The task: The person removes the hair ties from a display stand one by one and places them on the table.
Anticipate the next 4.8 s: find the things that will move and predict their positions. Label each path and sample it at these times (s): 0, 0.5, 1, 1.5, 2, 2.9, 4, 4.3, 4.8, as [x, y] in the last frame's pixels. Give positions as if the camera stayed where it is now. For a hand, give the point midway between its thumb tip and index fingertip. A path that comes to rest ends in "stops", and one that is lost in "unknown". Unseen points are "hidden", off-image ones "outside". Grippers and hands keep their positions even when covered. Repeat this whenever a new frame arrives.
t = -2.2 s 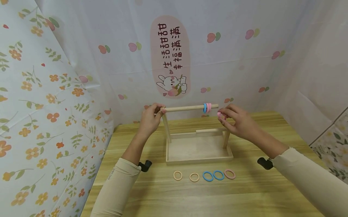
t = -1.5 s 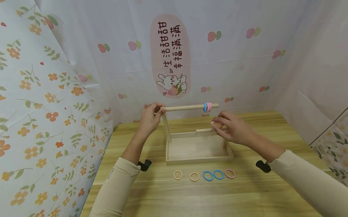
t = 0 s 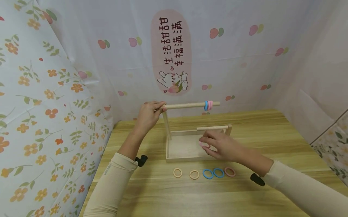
pink hair tie: [204, 145] [198, 153] [191, 163] [186, 177] [180, 188] [176, 191] [179, 188] stops
right hand: [202, 145] [198, 154] [191, 165] [187, 179] [181, 187] [175, 193] [180, 182] [183, 171] [191, 152]

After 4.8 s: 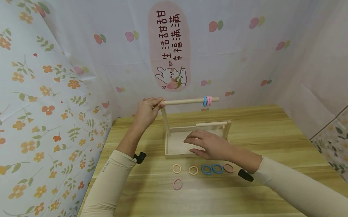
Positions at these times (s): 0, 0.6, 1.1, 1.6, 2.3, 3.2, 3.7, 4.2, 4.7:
right hand: [189, 148] [199, 132] [206, 116] [213, 109] [213, 103] [213, 102] [216, 101] stops

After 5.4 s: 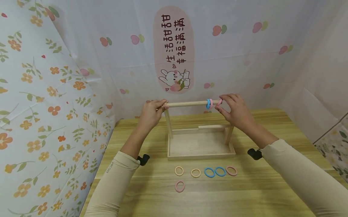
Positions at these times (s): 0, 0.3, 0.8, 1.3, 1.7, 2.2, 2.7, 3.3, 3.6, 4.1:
pink hair tie: [220, 103] [220, 103] [223, 103] [227, 103] [227, 104] [228, 105] [225, 107] [223, 110] [221, 112] [216, 118]
right hand: [221, 103] [221, 103] [224, 103] [228, 103] [229, 103] [229, 104] [226, 105] [223, 109] [222, 110] [217, 118]

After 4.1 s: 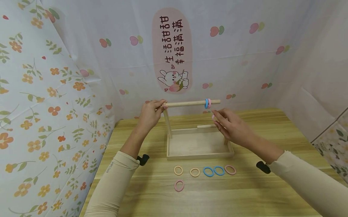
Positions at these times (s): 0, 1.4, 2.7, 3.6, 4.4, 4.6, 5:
pink hair tie: [214, 118] [205, 137] [199, 164] [193, 182] [194, 185] stops
right hand: [215, 117] [205, 137] [199, 167] [194, 184] [194, 187] [194, 185] [196, 172]

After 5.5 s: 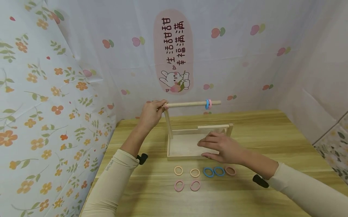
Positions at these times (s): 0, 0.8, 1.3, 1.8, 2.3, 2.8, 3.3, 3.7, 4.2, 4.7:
pink hair tie: [210, 104] [210, 104] [210, 104] [210, 104] [210, 105] [211, 105] [212, 105] [215, 104] [219, 103] [223, 103]
right hand: [201, 152] [209, 126] [213, 114] [213, 107] [211, 106] [211, 105] [213, 104] [216, 103] [220, 103] [223, 103]

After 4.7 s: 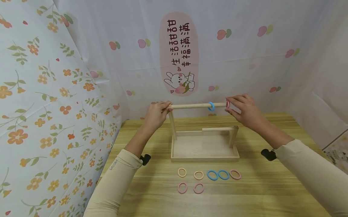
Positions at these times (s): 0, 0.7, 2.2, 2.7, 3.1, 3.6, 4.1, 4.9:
pink hair tie: [228, 105] [233, 107] [222, 129] [218, 142] [217, 151] [213, 164] [212, 175] [212, 186]
right hand: [229, 105] [232, 107] [223, 131] [218, 143] [215, 151] [212, 165] [211, 174] [211, 186]

